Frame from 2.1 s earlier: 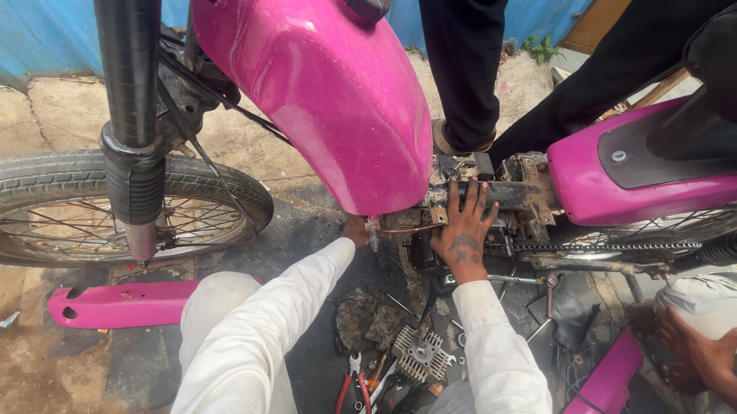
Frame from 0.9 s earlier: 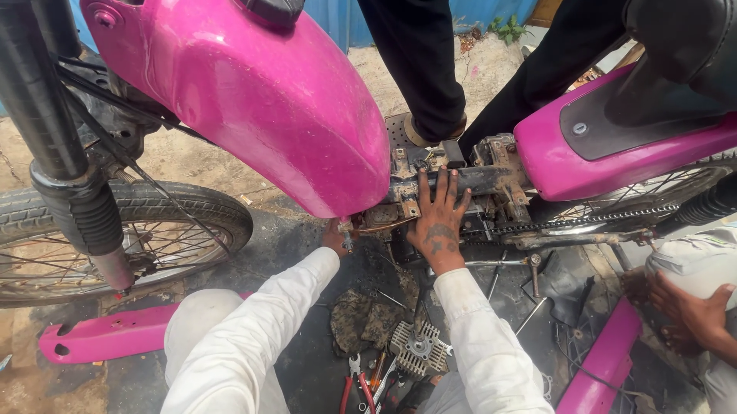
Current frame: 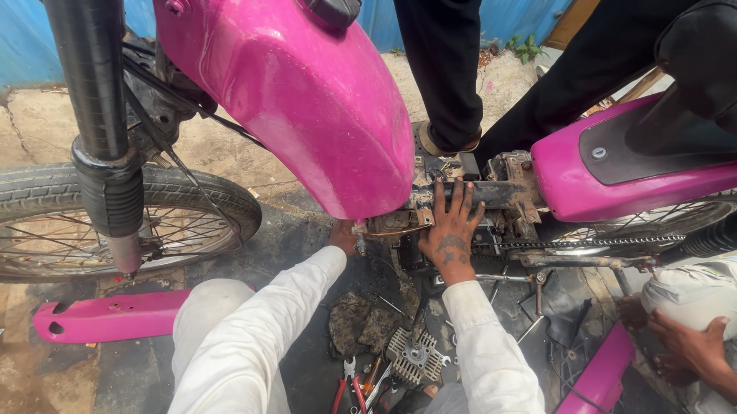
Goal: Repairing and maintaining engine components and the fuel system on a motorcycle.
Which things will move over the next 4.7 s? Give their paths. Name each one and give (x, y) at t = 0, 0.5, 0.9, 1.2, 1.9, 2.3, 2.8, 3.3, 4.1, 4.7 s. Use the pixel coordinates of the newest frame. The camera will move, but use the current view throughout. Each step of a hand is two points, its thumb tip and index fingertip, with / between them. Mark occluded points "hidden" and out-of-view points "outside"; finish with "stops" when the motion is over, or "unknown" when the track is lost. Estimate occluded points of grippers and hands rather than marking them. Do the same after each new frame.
left hand: (359, 242)/(354, 218) (350, 234)/(355, 222) (356, 228)/(359, 216) (355, 233)/(360, 214) (357, 227)/(359, 216) (356, 232)/(358, 215) (368, 232)/(362, 220) (365, 228)/(357, 208) stops
right hand: (423, 234)/(441, 179) (422, 231)/(439, 179) (423, 231)/(439, 179) (423, 230)/(439, 180) (423, 233)/(439, 182) (424, 233)/(441, 179) (424, 235)/(441, 182) (423, 232)/(440, 182) (423, 234)/(442, 180) (400, 231)/(424, 210)

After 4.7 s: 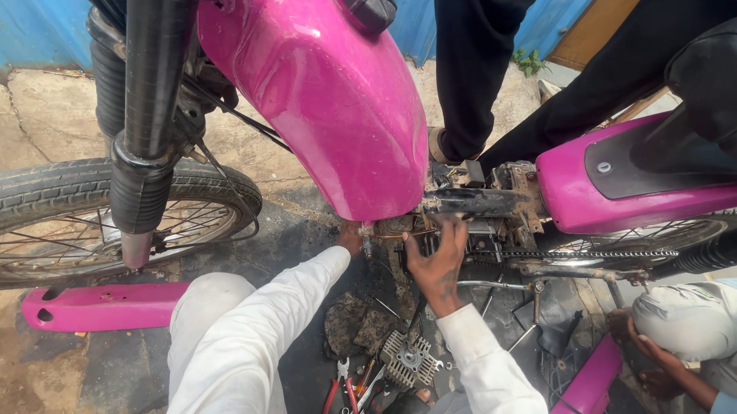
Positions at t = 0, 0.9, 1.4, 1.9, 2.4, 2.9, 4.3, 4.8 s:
left hand: (364, 229)/(363, 212) (362, 235)/(364, 218) (366, 235)/(370, 217) (373, 232)/(372, 216) (368, 233)/(367, 213) (361, 230)/(364, 223) (370, 234)/(372, 229) (367, 228)/(365, 213)
right hand: (406, 236)/(430, 215) (402, 237)/(400, 239) (402, 235)/(399, 236) (398, 233)/(395, 234) (395, 232)/(390, 237) (393, 231)/(388, 236) (398, 229)/(389, 237) (390, 239)/(386, 237)

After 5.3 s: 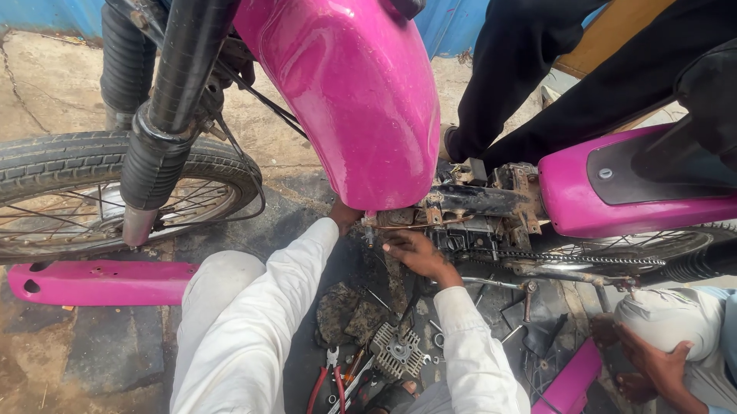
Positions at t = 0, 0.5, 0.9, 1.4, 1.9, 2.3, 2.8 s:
right hand: (384, 248)/(384, 235) (382, 248)/(384, 236) (383, 248)/(387, 237) (382, 246)/(384, 233) (410, 228)/(412, 222) (415, 227)/(419, 225) (415, 226)/(420, 224)

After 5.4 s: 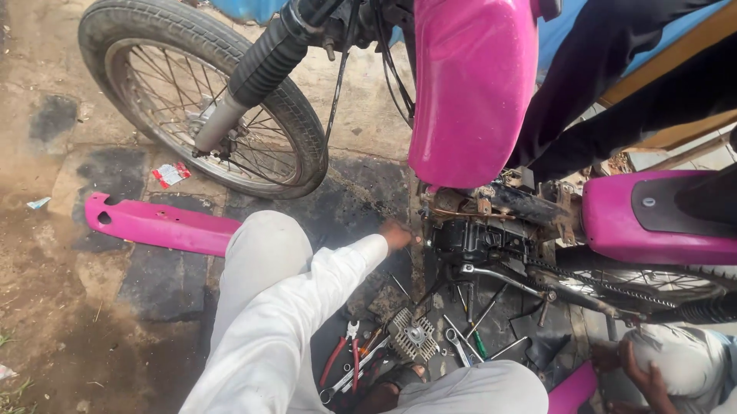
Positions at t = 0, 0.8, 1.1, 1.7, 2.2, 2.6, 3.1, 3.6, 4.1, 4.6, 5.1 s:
left hand: (420, 240)/(413, 237) (413, 204)/(412, 202) (416, 205)/(410, 199) (411, 216)/(411, 208) (410, 218)/(412, 214) (414, 225)/(415, 208) (405, 218)/(408, 211) (407, 210)/(404, 206) (412, 216)/(414, 209) (406, 212)/(413, 203) (409, 208)/(410, 205)
right hand: (641, 11)/(651, 28) (450, 245)/(502, 204) (456, 236)/(501, 200) (460, 233)/(502, 201) (460, 234)/(504, 204) (463, 237)/(498, 220) (413, 254)/(433, 235) (410, 231)/(418, 220) (414, 226)/(417, 223) (409, 232)/(414, 223) (412, 241)/(413, 232)

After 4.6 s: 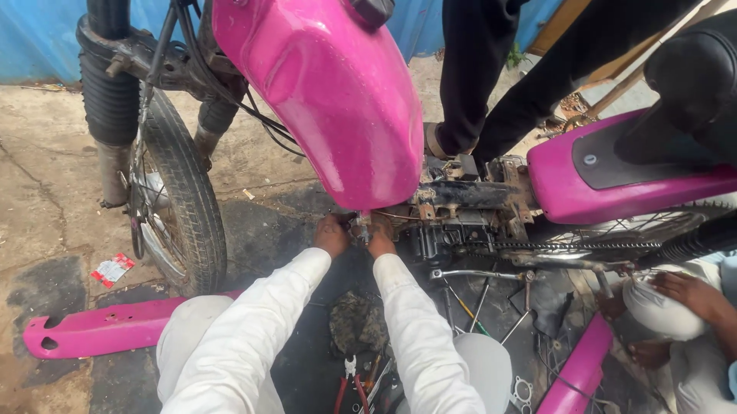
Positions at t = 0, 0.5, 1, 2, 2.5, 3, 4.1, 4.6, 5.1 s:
thin brown fuel hose: (400, 217) (400, 217) (394, 238) (391, 243) stops
left hand: (347, 225)/(353, 213) (353, 218)/(353, 214) (354, 225)/(353, 218) (369, 247)/(363, 217) (366, 245)/(362, 221) (361, 236)/(361, 220) (354, 226)/(358, 220) (356, 227)/(356, 222) (366, 236)/(363, 220)
right hand: (369, 236)/(372, 225) (375, 244)/(374, 234) (391, 263)/(394, 255) (413, 225)/(432, 191) stops

